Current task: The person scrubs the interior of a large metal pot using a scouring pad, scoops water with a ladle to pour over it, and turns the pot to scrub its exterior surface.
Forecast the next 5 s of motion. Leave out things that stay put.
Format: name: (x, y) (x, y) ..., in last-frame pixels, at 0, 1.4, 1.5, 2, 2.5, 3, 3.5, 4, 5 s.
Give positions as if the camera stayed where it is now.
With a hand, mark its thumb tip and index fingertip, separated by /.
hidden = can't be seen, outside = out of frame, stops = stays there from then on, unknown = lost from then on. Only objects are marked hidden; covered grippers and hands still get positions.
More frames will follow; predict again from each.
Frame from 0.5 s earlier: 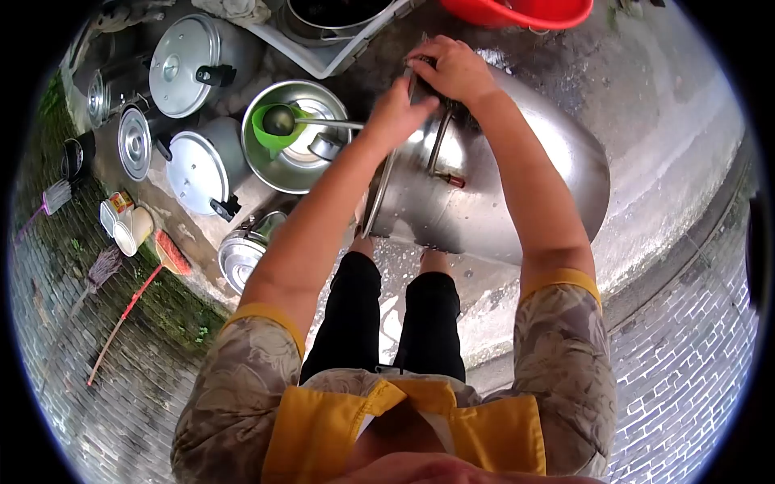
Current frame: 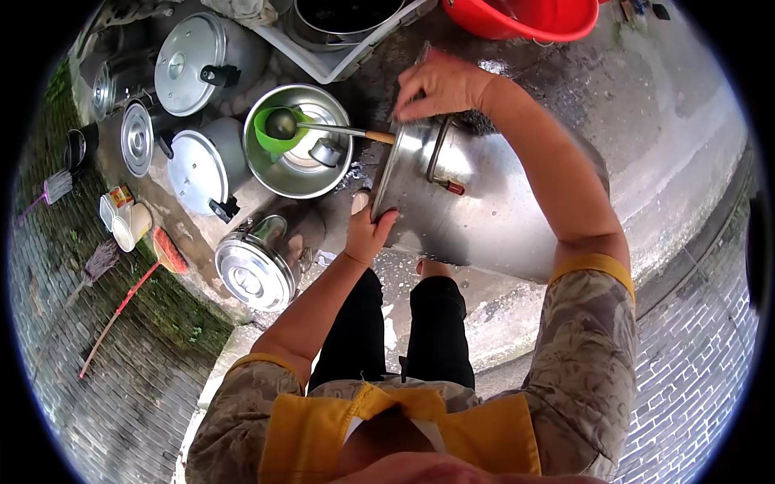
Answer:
large stainless steel pot: (490, 188) (496, 173) (496, 174) (492, 181) (496, 164) (494, 149) (496, 148) (487, 142) (487, 134)
dark steel wool scouring pad: hidden (589, 199) (602, 189) (587, 191) (567, 192) (544, 195) (561, 132) (366, 111) (360, 140)
left hand: (394, 208)/(388, 205) (374, 158)/(365, 164) (372, 165)/(364, 171) (369, 174)/(361, 181) (398, 80)/(384, 87) (405, 47)/(393, 48) (395, 93)/(385, 96) (386, 175)/(381, 175) (386, 177)/(379, 166)
right hand: (411, 106)/(409, 102) (593, 184)/(594, 189) (606, 172)/(604, 177) (563, 175)/(565, 175) (535, 168)/(536, 170) (546, 195)/(553, 205) (552, 138)/(563, 132) (361, 112)/(359, 83) (371, 146)/(362, 116)

